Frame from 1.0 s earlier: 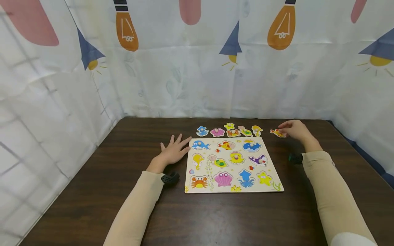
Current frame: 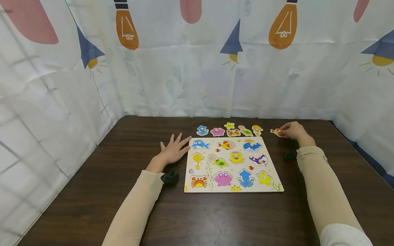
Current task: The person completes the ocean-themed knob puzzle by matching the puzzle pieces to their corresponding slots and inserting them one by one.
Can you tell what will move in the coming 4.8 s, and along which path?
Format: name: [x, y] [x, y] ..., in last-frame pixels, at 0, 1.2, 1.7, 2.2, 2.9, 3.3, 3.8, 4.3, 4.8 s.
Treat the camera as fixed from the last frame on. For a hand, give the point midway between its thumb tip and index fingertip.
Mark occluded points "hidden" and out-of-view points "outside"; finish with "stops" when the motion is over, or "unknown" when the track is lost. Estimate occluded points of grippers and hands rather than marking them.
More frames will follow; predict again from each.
orange and yellow fish puzzle piece: [279, 133] [277, 127] [267, 128] [249, 134] [226, 145] stops
right hand: [277, 133] [275, 127] [263, 128] [245, 136] [226, 144] [222, 145] [221, 146] [221, 146] [224, 144]

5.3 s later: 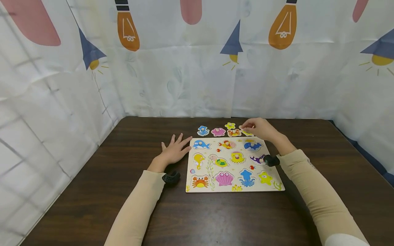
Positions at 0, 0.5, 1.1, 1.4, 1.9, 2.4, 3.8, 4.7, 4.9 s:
yellow seahorse puzzle piece: [258, 130] [258, 130] [258, 130] [258, 130] [258, 130] [258, 130] [251, 133] [227, 142] [223, 144]
right hand: [238, 129] [249, 123] [255, 129] [254, 130] [253, 131] [253, 130] [246, 134] [222, 144] [216, 146]

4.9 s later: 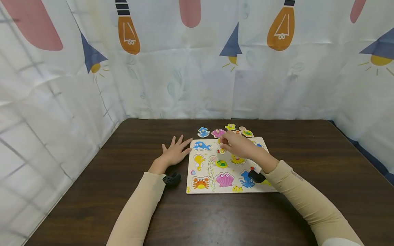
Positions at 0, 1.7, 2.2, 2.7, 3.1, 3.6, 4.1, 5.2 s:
yellow seahorse puzzle piece: [222, 145] [199, 162] stops
right hand: [216, 147] [193, 163] [191, 164] [191, 165] [190, 163] [202, 143] [226, 121] [240, 130]

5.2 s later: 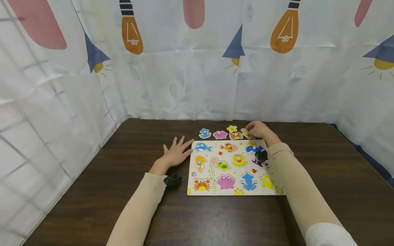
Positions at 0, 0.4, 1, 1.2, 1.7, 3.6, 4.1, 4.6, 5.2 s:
green turtle puzzle piece: [248, 134] [248, 134] [248, 134] [249, 132] [249, 131] [225, 158] [221, 164] stops
right hand: [242, 132] [243, 134] [243, 134] [243, 132] [244, 131] [220, 160] [216, 167] stops

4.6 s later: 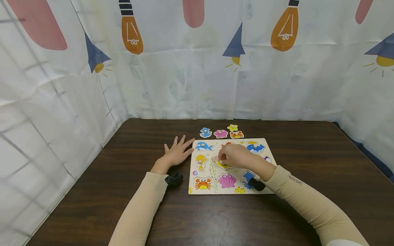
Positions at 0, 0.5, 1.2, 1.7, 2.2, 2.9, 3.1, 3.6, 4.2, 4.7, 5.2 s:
right hand: [215, 166] [215, 166] [217, 161] [227, 140] [230, 130] [231, 134] stops

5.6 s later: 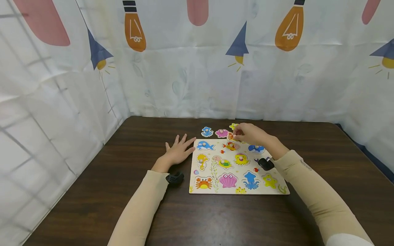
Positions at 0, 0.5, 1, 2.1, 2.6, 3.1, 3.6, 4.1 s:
orange crab puzzle piece: [234, 137] [225, 147] [212, 165] [203, 183] stops
right hand: [229, 139] [220, 151] [208, 169] [196, 187] stops

